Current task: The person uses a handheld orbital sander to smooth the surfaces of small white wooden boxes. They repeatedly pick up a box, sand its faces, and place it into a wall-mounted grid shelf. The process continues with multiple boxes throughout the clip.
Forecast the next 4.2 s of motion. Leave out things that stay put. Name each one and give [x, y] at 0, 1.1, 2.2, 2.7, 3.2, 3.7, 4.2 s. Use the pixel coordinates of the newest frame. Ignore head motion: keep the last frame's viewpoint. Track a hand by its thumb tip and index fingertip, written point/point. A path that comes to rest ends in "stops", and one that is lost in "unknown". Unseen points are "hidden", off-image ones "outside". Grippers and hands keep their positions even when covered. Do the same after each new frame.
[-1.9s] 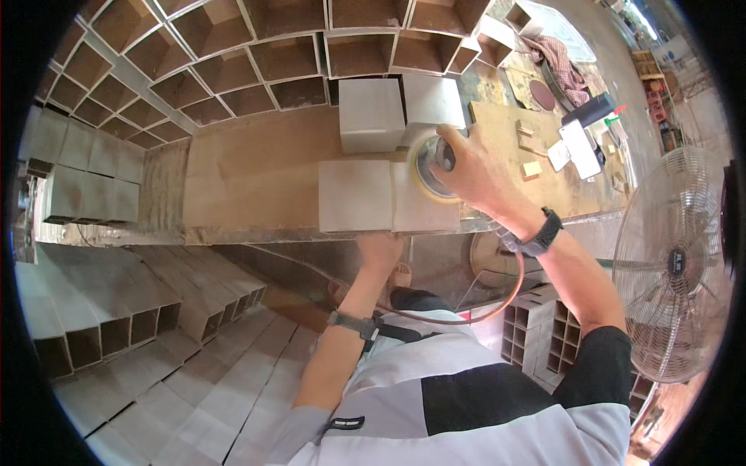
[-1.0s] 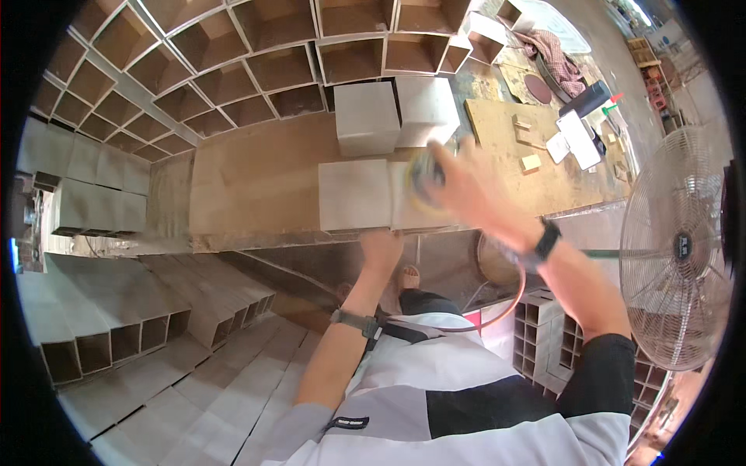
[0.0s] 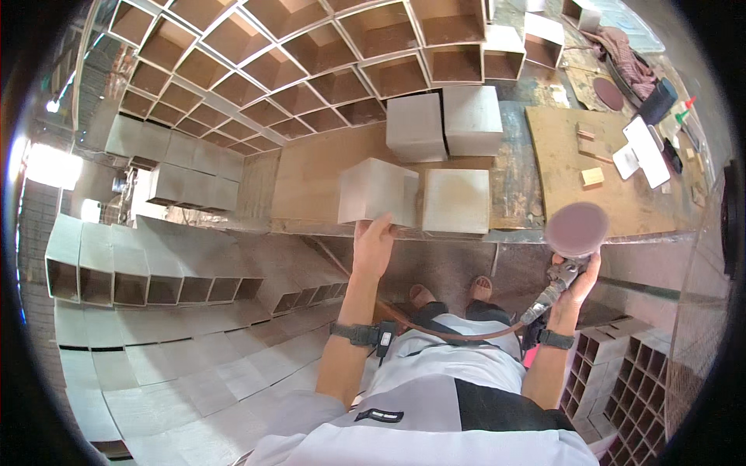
handheld orbital sander: [576, 233] [581, 193] [565, 176] [562, 185] [555, 197] [586, 220] [585, 228]
small white wooden box: [378, 193] [405, 189] [128, 194] [130, 183] hidden hidden hidden
small white wooden box: [456, 202] [467, 195] [153, 184] [157, 178] hidden hidden hidden
small white wooden box: [416, 127] [416, 127] [416, 127] [416, 127] [416, 127] [420, 125] [385, 150]
left hand: [386, 216]/[377, 198] [439, 225]/[435, 214] [131, 198]/[133, 194] [140, 186]/[138, 187] [340, 176]/[338, 157] [405, 146]/[394, 141] [346, 152]/[339, 140]
right hand: [597, 248]/[581, 237] [594, 207]/[579, 197] [558, 176]/[551, 174] [553, 191]/[546, 188] [576, 214]/[554, 204] [602, 240]/[589, 226] [600, 243]/[589, 233]

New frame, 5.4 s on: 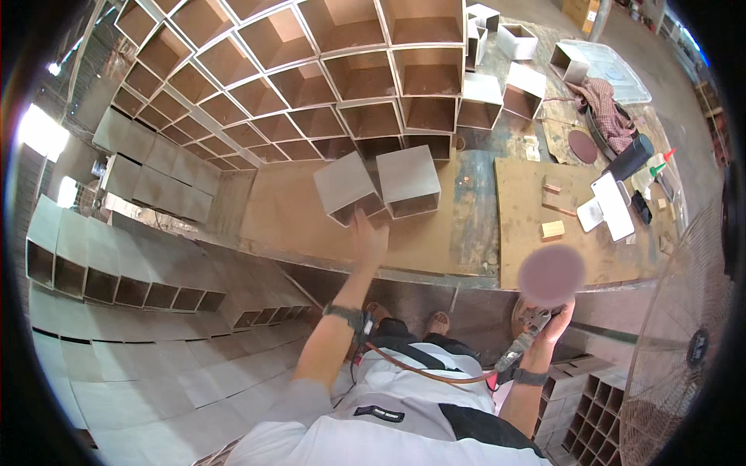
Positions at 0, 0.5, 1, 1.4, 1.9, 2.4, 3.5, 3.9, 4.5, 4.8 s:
handheld orbital sander: [550, 277] [541, 281] [528, 279] [524, 281] [479, 233] [388, 194] [368, 227] [404, 212] [413, 204] [440, 190]
small white wooden box: [347, 189] [346, 192] [342, 188] [334, 226] [356, 223] [371, 226] [357, 228] [360, 229] [358, 223] [357, 218]
small white wooden box: [408, 181] [408, 181] [402, 176] [390, 225] [414, 235] [436, 238] [443, 227] [419, 255] [417, 243] [415, 231]
left hand: [384, 222]/[361, 203] [383, 223]/[361, 200] [385, 193]/[371, 188] [378, 238]/[371, 233] [395, 251]/[388, 238] [410, 259]/[408, 244] [401, 250]/[398, 235] [398, 262]/[394, 241] [391, 257]/[391, 240] [393, 253]/[390, 239]
right hand: [563, 293]/[551, 288] [564, 293]/[552, 277] [551, 289]/[540, 271] [552, 289]/[540, 273] [492, 222]/[500, 194] [386, 202]/[391, 158] [371, 220]/[373, 198] [399, 226]/[406, 204] [402, 220]/[410, 202] [435, 200]/[441, 174]

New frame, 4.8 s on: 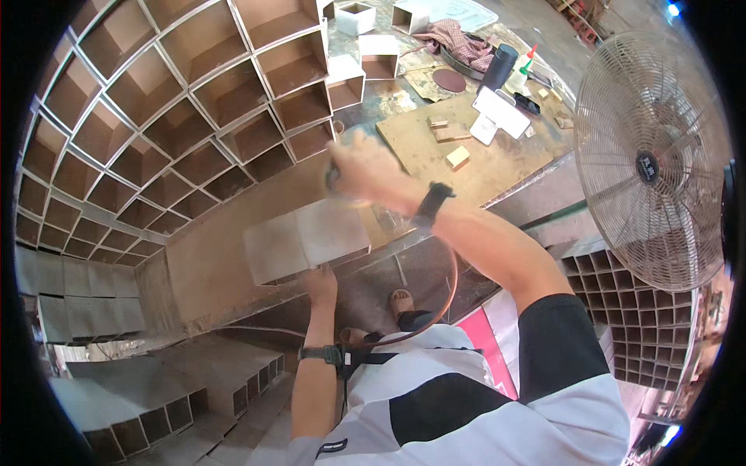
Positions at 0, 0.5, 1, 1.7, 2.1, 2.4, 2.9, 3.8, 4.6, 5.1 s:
handheld orbital sander: [338, 175] [432, 209] [393, 190] [239, 225] [241, 235] [260, 266] [305, 255] [323, 200] [460, 200] [450, 196]
small white wooden box: [275, 249] [272, 236] [269, 246] [294, 244] [290, 252] [275, 245] [279, 246] [275, 245] [241, 258] [246, 260]
small white wooden box: [332, 231] [313, 216] [327, 233] [351, 234] [345, 239] [341, 214] [326, 220] [331, 231] [309, 238] [309, 238]
left hand: [325, 262]/[314, 251] [302, 256]/[299, 247] [301, 269]/[317, 267] [329, 255]/[320, 244] [324, 256]/[316, 247] [323, 260]/[313, 249] [316, 257]/[304, 241] [317, 259]/[309, 251] [233, 272]/[227, 262] [308, 277]/[308, 273]
right hand: [337, 186]/[332, 160] [434, 213]/[445, 179] [401, 191]/[396, 149] [240, 226]/[228, 204] [243, 236]/[229, 216] [268, 269]/[248, 248] [311, 261]/[291, 237] [327, 208]/[317, 178] [482, 200]/[463, 201] [470, 197]/[451, 202]

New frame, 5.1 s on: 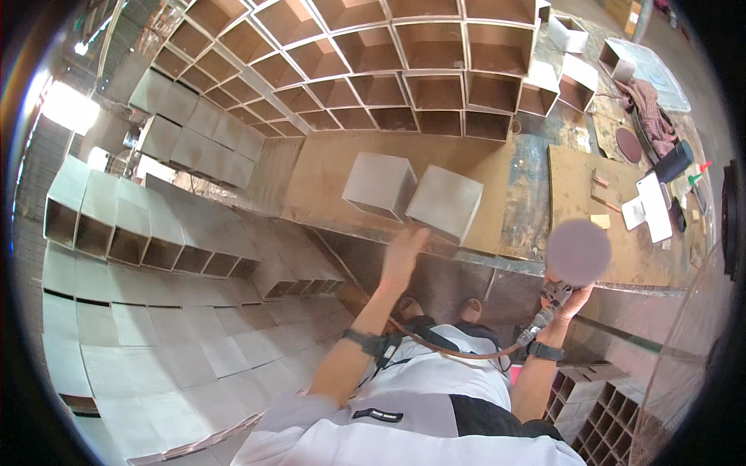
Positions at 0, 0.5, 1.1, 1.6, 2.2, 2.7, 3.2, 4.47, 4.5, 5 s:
handheld orbital sander: [577, 254] [584, 259] [582, 256] [484, 169] [392, 160] [372, 161] [421, 212] [454, 189] [444, 204] [532, 197]
small white wooden box: [379, 185] [379, 185] [379, 185] [399, 192] [410, 201] [396, 199] [401, 195] [393, 189] stops
small white wooden box: [444, 204] [448, 195] [438, 194] [461, 205] [475, 220] [462, 227] [465, 203] [443, 209] [437, 201] [445, 202]
left hand: [420, 232]/[422, 229] [471, 229]/[468, 224] [430, 238]/[409, 230] [434, 226]/[431, 210] [447, 233]/[441, 213] [436, 225]/[435, 211] [437, 228]/[431, 208] [425, 223]/[425, 210] [425, 223]/[425, 210] [423, 227]/[422, 217]
right hand: [591, 268]/[574, 260] [598, 273]/[582, 262] [599, 272]/[586, 258] [485, 170]/[496, 123] [393, 166]/[390, 144] [374, 169]/[376, 152] [423, 213]/[431, 185] [449, 202]/[451, 185] [449, 204]/[451, 186] [537, 204]/[563, 181]

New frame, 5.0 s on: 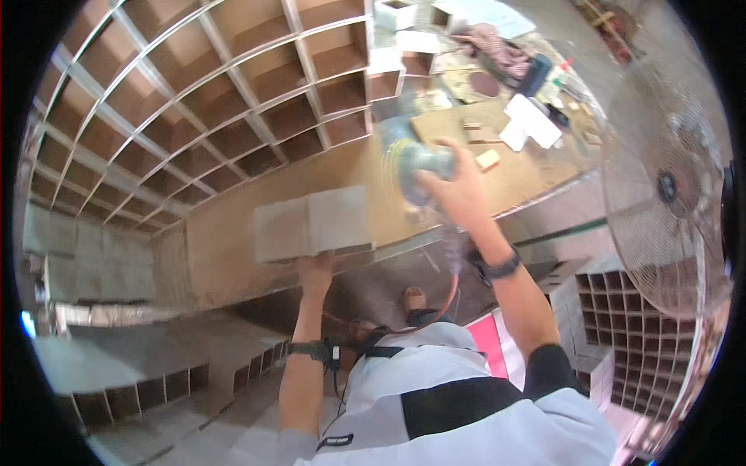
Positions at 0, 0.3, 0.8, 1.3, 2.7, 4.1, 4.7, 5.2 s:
handheld orbital sander: [420, 171] [481, 208] [485, 209] [481, 193] [434, 161] [287, 188] [281, 195] [336, 185]
small white wooden box: [282, 230] [281, 235] [268, 230] [297, 224] [102, 244] [314, 223] [314, 226] [310, 219]
small white wooden box: [339, 219] [341, 222] [343, 219] [351, 213] [142, 227] [370, 212] stops
left hand: [332, 252]/[325, 243] [319, 262]/[316, 253] [283, 253]/[276, 236] [338, 244]/[332, 241] [115, 264]/[117, 239] [341, 230]/[348, 213] stops
right hand: [427, 175]/[441, 144] [508, 210]/[494, 204] [507, 217]/[484, 211] [502, 199]/[482, 197] [457, 164]/[435, 169] [291, 201]/[280, 174] [283, 201]/[272, 175] [340, 191]/[323, 156]

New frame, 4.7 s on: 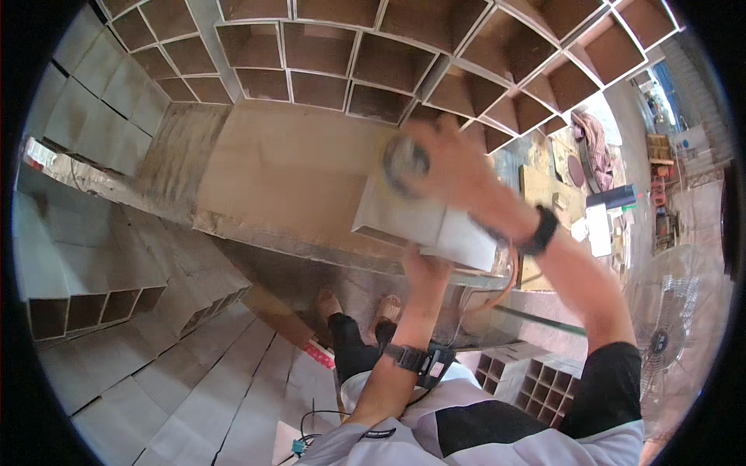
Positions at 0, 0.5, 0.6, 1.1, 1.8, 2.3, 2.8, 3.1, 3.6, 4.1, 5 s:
handheld orbital sander: [408, 163] [493, 203] [485, 232] [488, 199] [469, 249] [512, 188] [569, 270] [577, 256] [573, 243] [558, 233] [564, 233]
small white wooden box: [396, 210] [396, 200] [397, 200] [394, 198] [391, 197] [381, 188] [330, 159] hidden hidden hidden hidden
small white wooden box: [464, 235] [460, 232] [453, 227] [458, 231] [461, 212] [453, 222] [422, 222] hidden hidden hidden hidden
left hand: [413, 228]/[424, 214] [412, 226]/[422, 211] [413, 226]/[423, 210] [407, 229]/[422, 214] [406, 230]/[424, 215] [398, 221]/[411, 208] [351, 223]/[349, 209] unknown
right hand: [410, 172]/[409, 134] [493, 212]/[499, 166] [489, 246]/[492, 204] [481, 219]/[486, 182] [473, 254]/[474, 224] [513, 181]/[519, 168] [581, 278]/[585, 259] [589, 257]/[577, 253] [581, 229]/[574, 225] [573, 219]/[575, 215] [572, 250]/[589, 240]

